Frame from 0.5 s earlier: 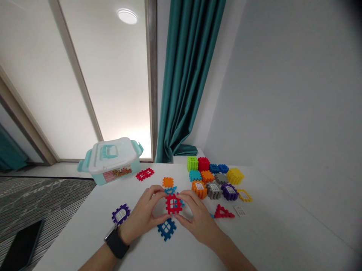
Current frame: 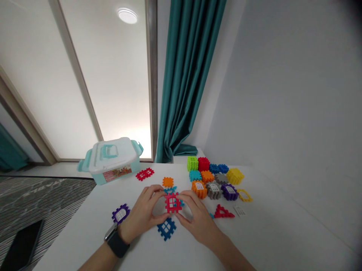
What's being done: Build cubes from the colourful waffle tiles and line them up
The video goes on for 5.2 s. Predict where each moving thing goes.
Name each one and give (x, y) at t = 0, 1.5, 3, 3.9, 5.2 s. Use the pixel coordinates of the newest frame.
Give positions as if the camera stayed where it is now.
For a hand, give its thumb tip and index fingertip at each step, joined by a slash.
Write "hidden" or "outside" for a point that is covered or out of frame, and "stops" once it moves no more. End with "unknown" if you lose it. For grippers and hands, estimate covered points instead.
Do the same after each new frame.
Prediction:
red square window tile: (173, 203) (207, 188) (204, 161) stops
left hand: (167, 212)/(168, 196) (194, 196)/(197, 184) (189, 194)/(191, 193) (187, 195)/(190, 194) (137, 188)/(141, 187)
right hand: (179, 212)/(175, 199) (212, 196)/(208, 189) (207, 164)/(204, 161) (207, 165)/(204, 163) (170, 189)/(165, 187)

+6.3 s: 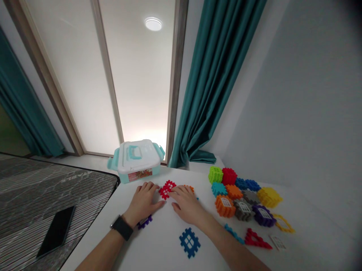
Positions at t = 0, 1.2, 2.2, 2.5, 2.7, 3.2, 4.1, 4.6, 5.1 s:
red square window tile: (165, 193) (183, 213) (187, 214) (185, 215) (186, 217) (188, 222) (189, 209) (187, 211) (189, 212)
red square window tile: (170, 186) (182, 198) stops
left hand: (162, 202)/(160, 191) (179, 224)/(182, 206) (180, 222)/(184, 206) (177, 222)/(184, 207) (176, 224)/(185, 209) (178, 230)/(187, 214) (182, 220)/(186, 204) stops
right hand: (174, 204)/(166, 197) (198, 226)/(191, 209) (199, 225)/(194, 213) (201, 226)/(194, 213) (203, 223)/(193, 214) (201, 225)/(193, 219) (200, 220)/(196, 216) (200, 221)/(193, 211) (200, 223)/(192, 213)

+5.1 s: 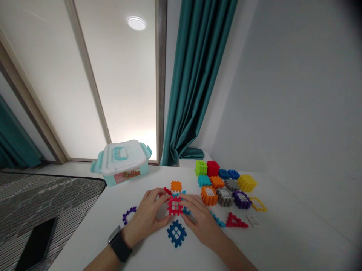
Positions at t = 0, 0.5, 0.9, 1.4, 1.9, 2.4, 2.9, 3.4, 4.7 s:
red square window tile: (175, 205) (175, 205) (174, 205) (177, 208) (177, 208) (175, 208) (175, 206) (175, 207) (206, 205)
left hand: (168, 215)/(172, 199) (167, 215)/(173, 198) (168, 215)/(172, 198) (171, 209)/(170, 215) (171, 207)/(168, 216) (171, 215)/(171, 210) (168, 215)/(170, 199) (168, 216)/(171, 198) (199, 214)/(200, 199)
right hand: (185, 214)/(177, 205) (185, 213)/(178, 205) (184, 212)/(179, 210) (187, 207)/(188, 212) (186, 206)/(185, 210) (186, 213)/(181, 212) (182, 216)/(178, 208) (182, 216)/(179, 210) (209, 215)/(204, 207)

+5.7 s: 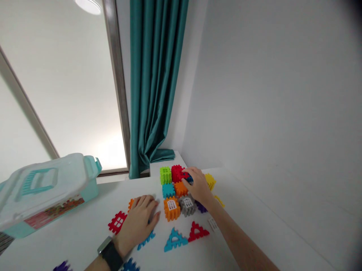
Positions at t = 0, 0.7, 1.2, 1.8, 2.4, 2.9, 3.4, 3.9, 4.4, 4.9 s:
red square window tile: (118, 222) (118, 222) (118, 222) (118, 222) (118, 222) (115, 219) (111, 228) (112, 224) (108, 228) (103, 233)
light blue triangle tile: (133, 223) (133, 223) (133, 223) (133, 223) (133, 223) (133, 223) (133, 223) (133, 223) (133, 223) (131, 233)
left hand: (158, 213)/(160, 208) (157, 213)/(161, 207) (157, 212)/(161, 207) (157, 212)/(161, 207) (151, 208)/(155, 205) (121, 219)/(125, 216) (104, 241)/(112, 231) (121, 233)/(128, 225) (126, 226)/(129, 224) (121, 236)/(129, 228)
right hand: (184, 178)/(182, 173) (180, 172)/(176, 168) (180, 172)/(177, 168) (181, 172)/(177, 168) (166, 182)/(162, 179) (152, 199)/(146, 195) (138, 233)/(128, 231) (150, 234)/(141, 232) (146, 241)/(134, 238) (145, 243)/(133, 239)

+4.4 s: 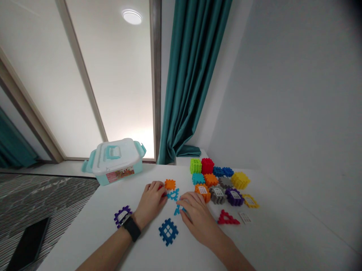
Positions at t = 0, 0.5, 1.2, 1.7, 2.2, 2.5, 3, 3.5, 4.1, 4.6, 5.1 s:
light blue triangle tile: (174, 195) (172, 200) (173, 201) (176, 203) (177, 203) (176, 198) (176, 196) (176, 197) (174, 198) (174, 198) (175, 201)
left hand: (165, 197)/(167, 196) (162, 203)/(168, 199) (163, 200)/(165, 201) (165, 203)/(166, 202) (166, 202)/(168, 205) (166, 197)/(169, 201) (166, 195)/(167, 202) (170, 206)/(171, 196) (168, 203)/(170, 198) (168, 204)/(169, 199) (171, 207)/(171, 203)
right hand: (183, 210)/(174, 204) (183, 211)/(173, 205) (182, 210)/(173, 205) (187, 203)/(180, 198) (188, 201)/(184, 201) (187, 202)/(184, 201) (184, 203)/(182, 196) (184, 203)/(182, 198) (184, 203)/(182, 198) (183, 203)/(181, 202) (187, 203)/(183, 204)

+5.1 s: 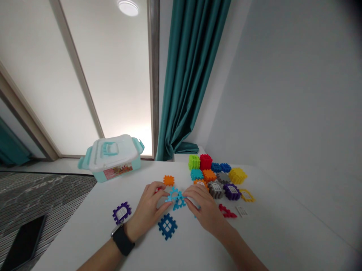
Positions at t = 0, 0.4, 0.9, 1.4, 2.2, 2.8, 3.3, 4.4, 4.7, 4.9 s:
light blue triangle tile: (174, 196) (184, 203) (207, 208) stops
light blue triangle tile: (179, 204) (179, 204) hidden hidden hidden hidden (194, 201) (203, 206) (219, 220) (223, 223)
left hand: (170, 202)/(170, 198) (180, 209)/(181, 205) (198, 215)/(199, 212) (196, 217)/(197, 216) (195, 218)/(194, 217) (195, 217)/(194, 217) (183, 205)/(184, 197) (182, 209)/(185, 206) (193, 221)/(198, 218) (196, 223)/(201, 220)
right hand: (186, 198)/(183, 199) (195, 207)/(191, 206) (215, 212)/(212, 212) (214, 215)/(211, 216) (213, 218)/(208, 217) (213, 217)/(208, 217) (218, 216)/(212, 211) (217, 216)/(211, 210) (216, 218)/(210, 214) (218, 219)/(211, 217)

